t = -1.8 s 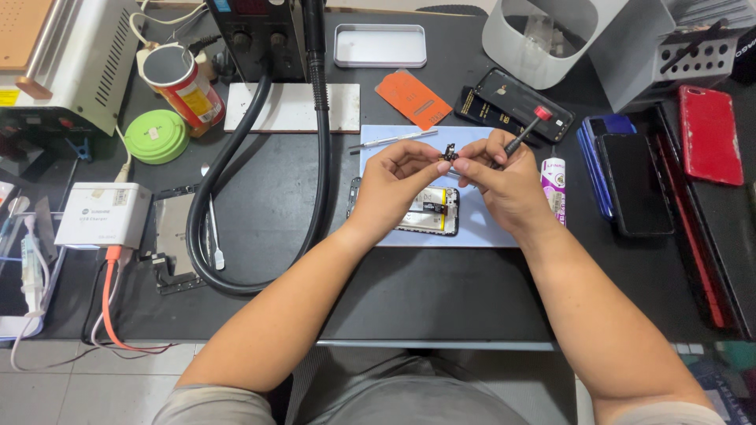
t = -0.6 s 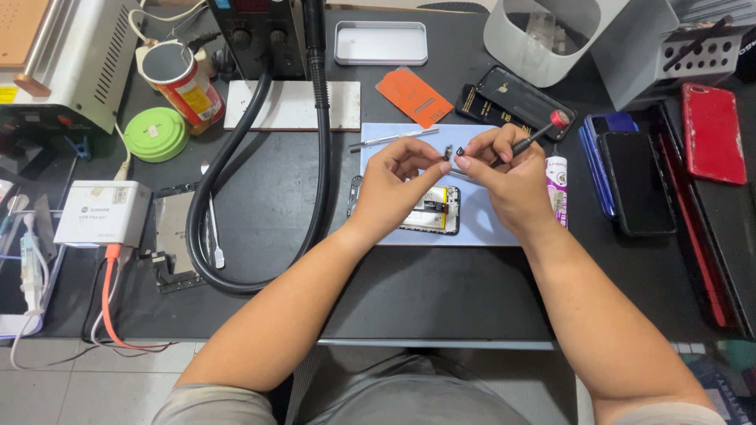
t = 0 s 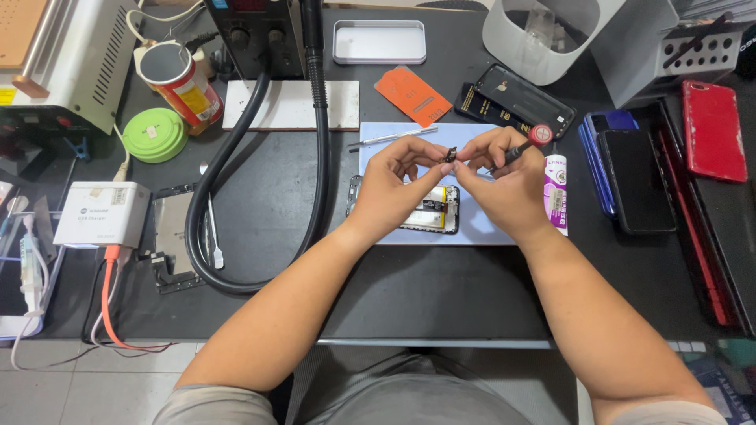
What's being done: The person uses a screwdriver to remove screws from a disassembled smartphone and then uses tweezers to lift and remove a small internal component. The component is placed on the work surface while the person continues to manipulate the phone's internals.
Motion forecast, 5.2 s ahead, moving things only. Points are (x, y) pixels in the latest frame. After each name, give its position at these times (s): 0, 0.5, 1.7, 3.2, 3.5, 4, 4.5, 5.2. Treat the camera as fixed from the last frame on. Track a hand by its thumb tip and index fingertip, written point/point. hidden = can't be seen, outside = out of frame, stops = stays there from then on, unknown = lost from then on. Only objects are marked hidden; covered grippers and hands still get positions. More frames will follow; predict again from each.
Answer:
red-capped precision screwdriver: (520, 149) (504, 175) (490, 192) (502, 185) (504, 186) (483, 184) (483, 180) (519, 155)
small black circuit board: (451, 155) (445, 152) (438, 150) (438, 146) (439, 147) (446, 154) (453, 162) (444, 150)
right hand: (455, 164)/(493, 164) (452, 161)/(494, 175) (453, 166)/(488, 184) (451, 166)/(488, 179) (451, 164)/(488, 179) (451, 173)/(480, 177) (457, 173)/(484, 174) (457, 163)/(492, 163)

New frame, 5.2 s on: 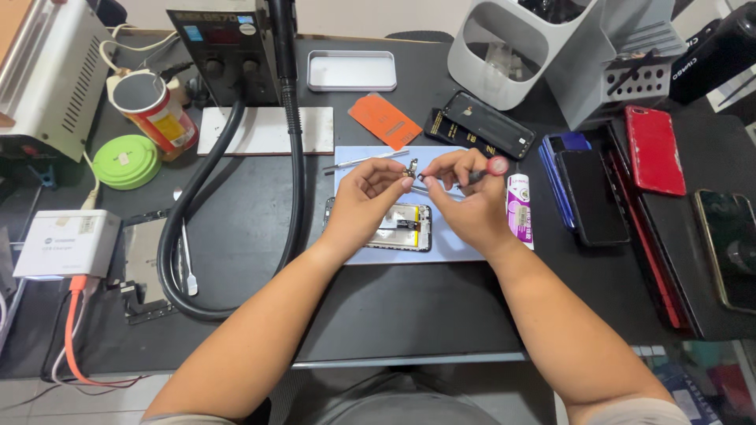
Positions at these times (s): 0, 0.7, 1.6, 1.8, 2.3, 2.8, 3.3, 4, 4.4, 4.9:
red-capped precision screwdriver: (482, 174) (480, 168) (479, 166) (479, 173) (448, 172) (427, 184) stops
disassembled smartphone: (385, 227) (385, 227) (385, 227) (385, 227) (385, 227) (385, 227) (382, 223) (384, 231) (362, 210) (389, 220)
small black circuit board: (413, 170) (420, 174) (412, 170) (406, 174) (425, 200) (424, 191) (430, 190) (438, 178) (451, 154) (452, 156)
left hand: (409, 184)/(404, 171) (413, 190)/(410, 177) (410, 187)/(405, 158) (405, 183)/(398, 163) (413, 215)/(416, 210) (414, 209)/(418, 203) (407, 237)/(409, 191) (398, 265)/(399, 208) (394, 174)/(385, 164) (408, 207)/(397, 165)
right hand: (426, 182)/(458, 181) (430, 177)/(460, 177) (426, 181)/(460, 180) (437, 175)/(463, 185) (447, 181)/(449, 167) (429, 204)/(416, 183) (441, 182)/(435, 178) (445, 178)/(446, 171) (456, 166)/(460, 157) (459, 165)/(463, 157)

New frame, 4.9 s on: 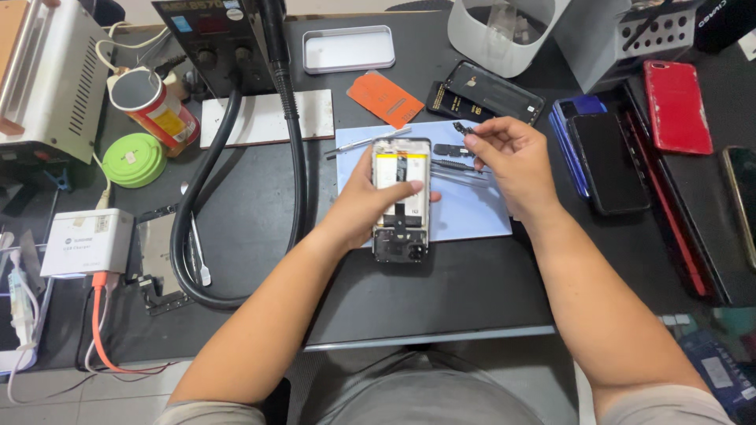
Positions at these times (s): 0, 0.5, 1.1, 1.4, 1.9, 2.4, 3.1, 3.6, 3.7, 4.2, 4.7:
disassembled smartphone: (400, 201) (414, 222) (414, 224) (414, 233) (412, 238) stops
small black circuit board: (462, 130) (439, 150) (453, 164) (439, 171) (435, 188) (441, 187) (436, 185) stops
left hand: (417, 187)/(405, 144) (423, 189)/(432, 165) (423, 193)/(432, 174) (431, 199)/(441, 184) (430, 207)/(438, 195) (428, 200)/(435, 192) (424, 200)/(432, 188) (424, 191)/(435, 189) (422, 186)/(434, 192) (420, 185)/(435, 186) (422, 189)/(433, 186)
right hand: (470, 139)/(473, 130) (451, 162)/(446, 144) (463, 155)/(452, 153) (453, 166)/(451, 159) (436, 185)/(437, 176) (442, 191)/(437, 176) (439, 191)/(430, 177) (437, 192)/(430, 179) (437, 192)/(431, 178) (433, 195)/(430, 182) (435, 194)/(436, 179)

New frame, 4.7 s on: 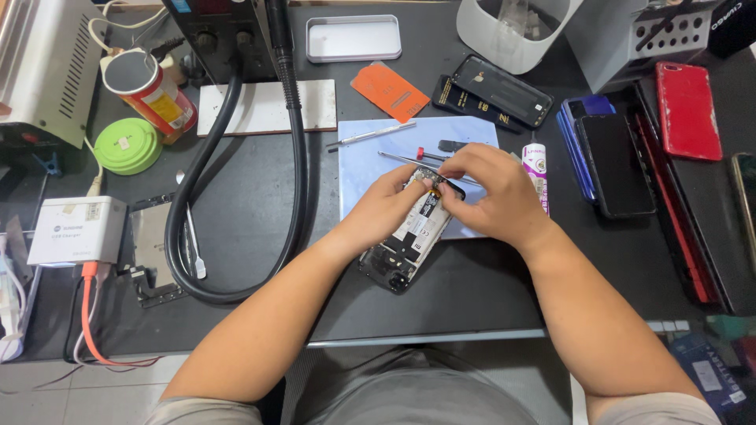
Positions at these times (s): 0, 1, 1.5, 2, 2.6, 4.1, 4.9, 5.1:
disassembled smartphone: (410, 231) (405, 225) (408, 223) (409, 230) (410, 195) (404, 213) (393, 195) (393, 195)
small black circuit board: (442, 182) (432, 175) (430, 174) (434, 183) (432, 178) (439, 203) (431, 188) hidden
black plastic cover piece: (449, 145) (449, 145) (449, 145) (449, 145) (449, 145) (501, 138) (440, 193) (436, 193)
left hand: (428, 183)/(438, 180) (421, 170)/(431, 174) (419, 170)/(431, 172) (426, 175)/(436, 178) (420, 219)/(414, 159) (409, 242)/(429, 190) (407, 223)/(417, 169) (409, 222)/(419, 170)
right hand: (442, 189)/(444, 173) (437, 180)/(438, 163) (443, 178)/(447, 170) (437, 180)/(445, 171) (450, 162)/(451, 155) (478, 154)/(497, 118) (446, 196)/(441, 181) (442, 191)/(437, 176)

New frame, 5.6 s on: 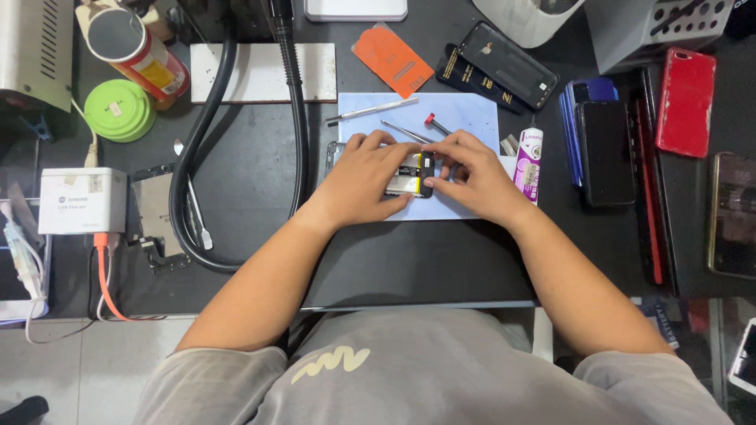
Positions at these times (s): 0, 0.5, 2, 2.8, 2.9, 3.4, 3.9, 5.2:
red-capped precision screwdriver: (442, 129) (442, 129) (448, 117) (467, 121) (458, 127) (465, 128) (465, 130) (473, 133)
left hand: (409, 200)/(420, 149) (405, 199)/(421, 162) (404, 205)/(424, 166) (423, 166)/(412, 138) (417, 157)/(406, 143) (410, 158)/(409, 155) (409, 158)/(410, 155) (421, 211)/(418, 177)
right hand: (429, 187)/(423, 154) (427, 186)/(430, 162) (455, 129)/(459, 121) (460, 133)/(501, 92) (452, 139)/(491, 99) (458, 139)/(500, 101) (461, 142)/(505, 107) (467, 139)/(504, 107)

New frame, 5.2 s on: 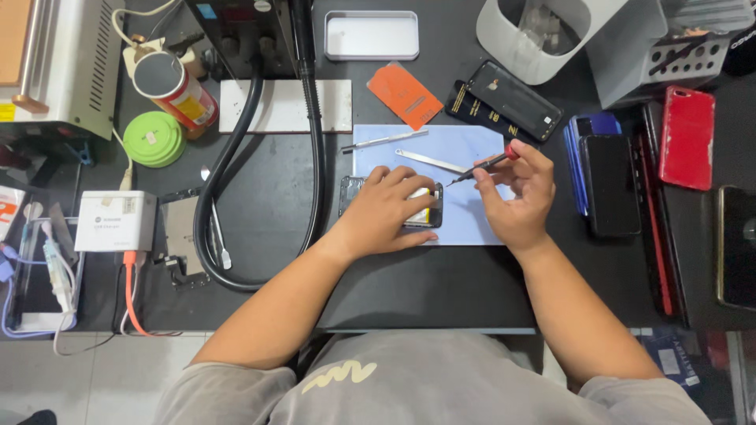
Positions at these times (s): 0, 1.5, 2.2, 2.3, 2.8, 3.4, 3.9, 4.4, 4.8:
red-capped precision screwdriver: (482, 166) (467, 180) (478, 174) (477, 174) (466, 184) (472, 179) (467, 180) (463, 182) (459, 184)
left hand: (431, 238)/(430, 206) (433, 230)/(430, 214) (433, 205)/(426, 197) (431, 204)/(428, 198) (429, 202)/(426, 196) (440, 233)/(433, 209) (437, 233)/(436, 209) stops
right hand: (477, 171)/(512, 144) (459, 182)/(487, 158) (470, 177)/(510, 153) (469, 177)/(509, 153) (454, 190)/(491, 171) (468, 180)/(499, 158) (459, 184)/(486, 162) (467, 187)/(479, 169) (460, 189)/(471, 170)

